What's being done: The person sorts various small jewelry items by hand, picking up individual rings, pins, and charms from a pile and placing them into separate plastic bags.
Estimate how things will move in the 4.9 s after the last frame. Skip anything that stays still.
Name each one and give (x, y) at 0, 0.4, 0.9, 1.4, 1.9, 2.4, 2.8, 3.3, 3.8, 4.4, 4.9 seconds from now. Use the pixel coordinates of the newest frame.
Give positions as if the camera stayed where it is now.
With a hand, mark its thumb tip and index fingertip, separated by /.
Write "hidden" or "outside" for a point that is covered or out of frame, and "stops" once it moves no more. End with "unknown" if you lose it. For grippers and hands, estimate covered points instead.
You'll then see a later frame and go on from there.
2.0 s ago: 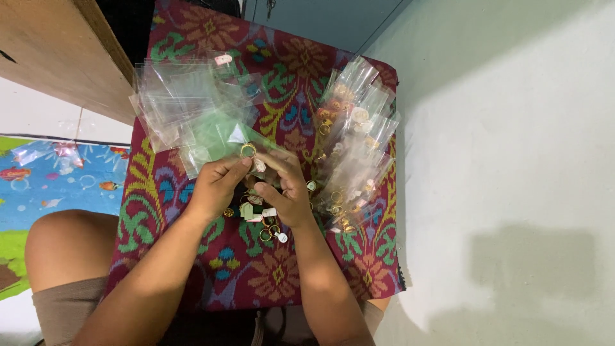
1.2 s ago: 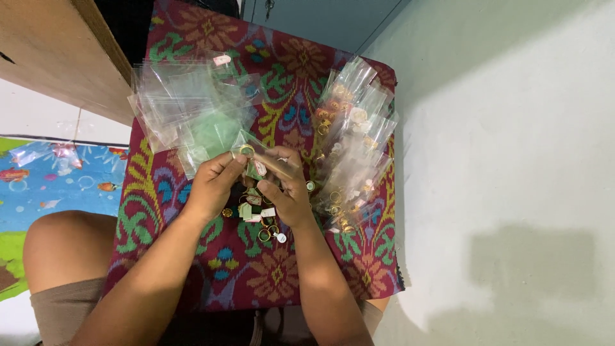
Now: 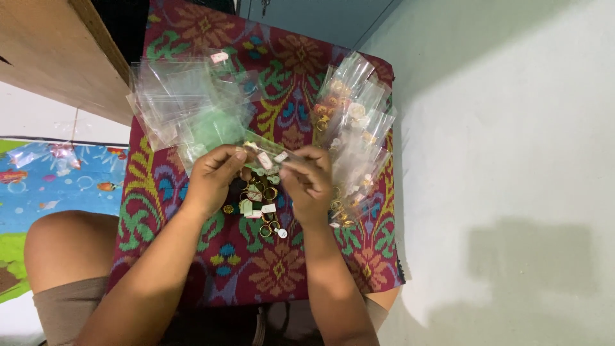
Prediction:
gold band ring with price tag: (251, 147) (299, 139) (308, 139) (306, 145) stops
small clear plastic bag: (273, 158) (312, 139) (324, 134) (324, 143) stops
ornate gold ring with price tag: (228, 209) (228, 209) (228, 209) (232, 216) (236, 224) (278, 199) (290, 199) (289, 199) (291, 197) (297, 194) (312, 194)
left hand: (240, 153)/(250, 154) (237, 152)/(249, 151) (225, 153)/(237, 153) (243, 192)/(247, 181) (233, 230)/(238, 218) (241, 195)/(241, 182) (241, 199)/(242, 185) (236, 198)/(231, 179) (239, 197)/(232, 183) (247, 197)/(241, 183) (242, 198)/(243, 181)
right hand: (283, 168)/(283, 162) (324, 135)/(325, 132) (328, 108)/(322, 101) (260, 257)/(261, 229) (270, 213)/(271, 201) (276, 199)/(273, 196) (293, 198)/(284, 195) (290, 199)/(284, 195) (292, 196)/(287, 192) (299, 194)/(294, 193) (315, 194)/(306, 191)

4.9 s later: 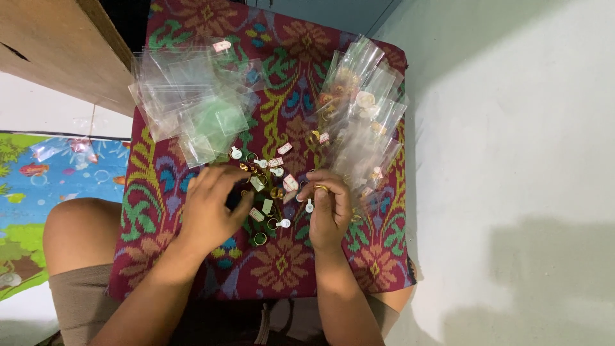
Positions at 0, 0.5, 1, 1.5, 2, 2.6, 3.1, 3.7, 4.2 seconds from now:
ornate gold ring with price tag: (321, 187) (296, 191) (270, 195) (284, 195) (297, 172) (296, 145) (292, 142) (279, 150) (272, 148)
small clear plastic bag: hidden hidden (208, 141) (210, 136) (269, 138) (270, 157) (270, 152) (230, 110) (232, 115)
left hand: (249, 190)/(250, 173) (251, 191)/(254, 180) (258, 193)/(263, 187) (243, 142)/(235, 126) (237, 138)/(229, 129) (252, 141)/(243, 136) (273, 161)/(275, 137) (236, 128)/(220, 121) (246, 135)/(230, 127)
right hand: (323, 188)/(314, 184) (278, 196)/(281, 185) (273, 199)/(273, 188) (283, 198)/(282, 190) (290, 171)/(300, 166) (299, 146)/(302, 136) (303, 144)/(299, 140) (279, 152)/(279, 139) (277, 152)/(275, 141)

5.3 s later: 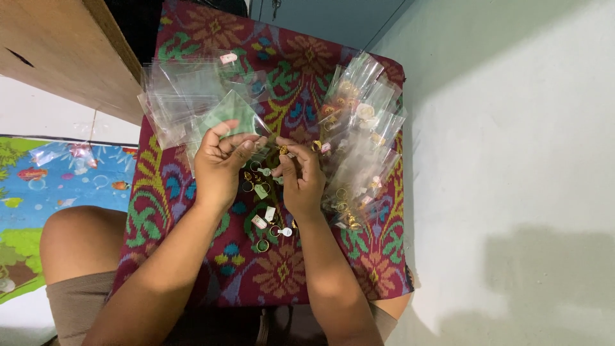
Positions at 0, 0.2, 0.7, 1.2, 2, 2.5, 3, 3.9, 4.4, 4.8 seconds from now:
ornate gold ring with price tag: (283, 151) (283, 151) (277, 153) (285, 149) (272, 156) (269, 151) (268, 145) (265, 139) (264, 140) (262, 144)
small clear plastic bag: (237, 120) (234, 118) (240, 121) (243, 129) (245, 127) (245, 127) (243, 127) (251, 135) (257, 141) (260, 145)
left hand: (249, 141)/(235, 121) (244, 142)/(229, 123) (251, 144)/(231, 126) (260, 152)/(245, 127) (262, 149)/(249, 127) (258, 148)/(244, 125) (258, 147)/(244, 126) (268, 156)/(253, 130) (251, 147)/(255, 138) (255, 147)/(259, 140)
right hand: (288, 154)/(288, 146) (288, 156)/(286, 147) (281, 158)/(283, 146) (285, 153)/(293, 146) (280, 156)/(275, 151) (278, 161)/(272, 153) (274, 162)/(276, 142) (268, 165)/(272, 140) (272, 163)/(272, 140) (272, 163)/(270, 145)

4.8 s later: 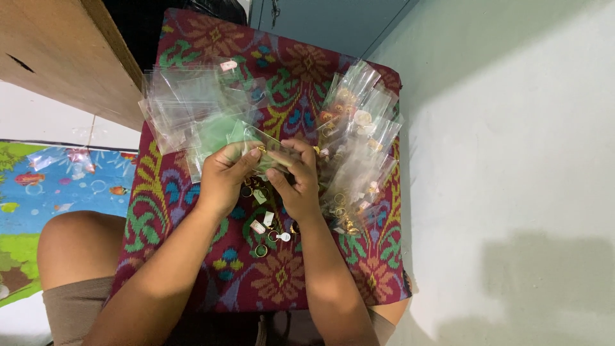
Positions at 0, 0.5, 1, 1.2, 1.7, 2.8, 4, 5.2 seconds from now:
small clear plastic bag: (259, 150) (269, 157) (271, 153) (268, 150) (276, 156) (278, 157) (281, 162) (285, 162)
left hand: (254, 151)/(258, 145) (257, 154)/(259, 146) (260, 154)/(246, 132) (258, 153)/(250, 136) (252, 149)/(252, 137) (246, 148)/(253, 139) (258, 153)/(250, 136) (256, 152)/(241, 135)

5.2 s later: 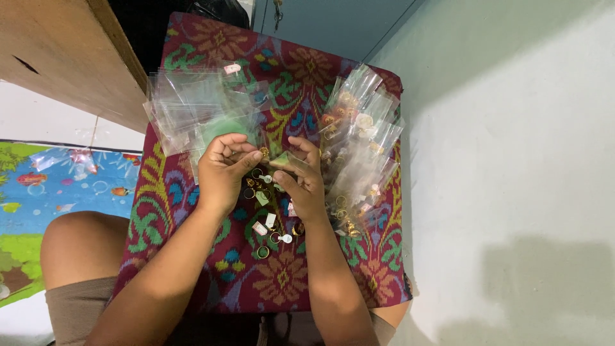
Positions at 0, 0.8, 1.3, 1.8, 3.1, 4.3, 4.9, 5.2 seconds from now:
ornate gold ring with price tag: (264, 152) (263, 147) (267, 151) (265, 152) (269, 158) (272, 160) (272, 163) (271, 165)
small clear plastic bag: (286, 163) (271, 141) (273, 146) (275, 149) (275, 151) (265, 150) stops
left hand: (258, 154)/(243, 137) (250, 149)/(244, 135) (256, 150)/(250, 143) (256, 152)/(248, 142) (260, 156)/(252, 143) (265, 159)/(257, 144) stops
right hand: (276, 170)/(271, 160) (277, 169)/(275, 152) (268, 174)/(274, 147) (271, 175)/(271, 154) (276, 165)/(277, 156) (275, 166)/(273, 160) stops

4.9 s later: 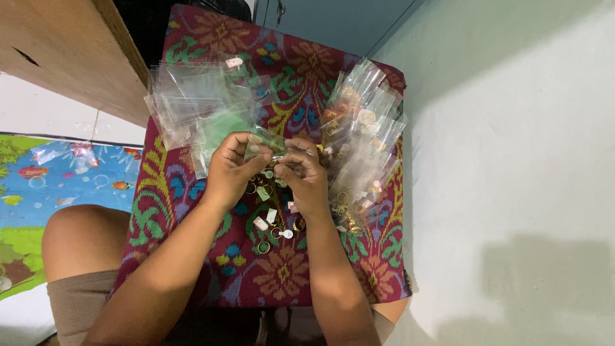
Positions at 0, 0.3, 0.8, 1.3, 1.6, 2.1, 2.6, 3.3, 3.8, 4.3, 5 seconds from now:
small clear plastic bag: (267, 146) (266, 145) (270, 145) (270, 147) (270, 148) (268, 148) (266, 145) (269, 142) (274, 146) (263, 142) (257, 136)
right hand: (280, 163)/(281, 161) (283, 162)/(277, 158) (280, 167)/(276, 149) (281, 164)/(277, 154) (281, 164)/(276, 152) (281, 167)/(274, 155) (300, 168)/(281, 158) (281, 164)/(280, 157) (284, 159)/(282, 158) (286, 160)/(278, 154) (300, 165)/(280, 150)

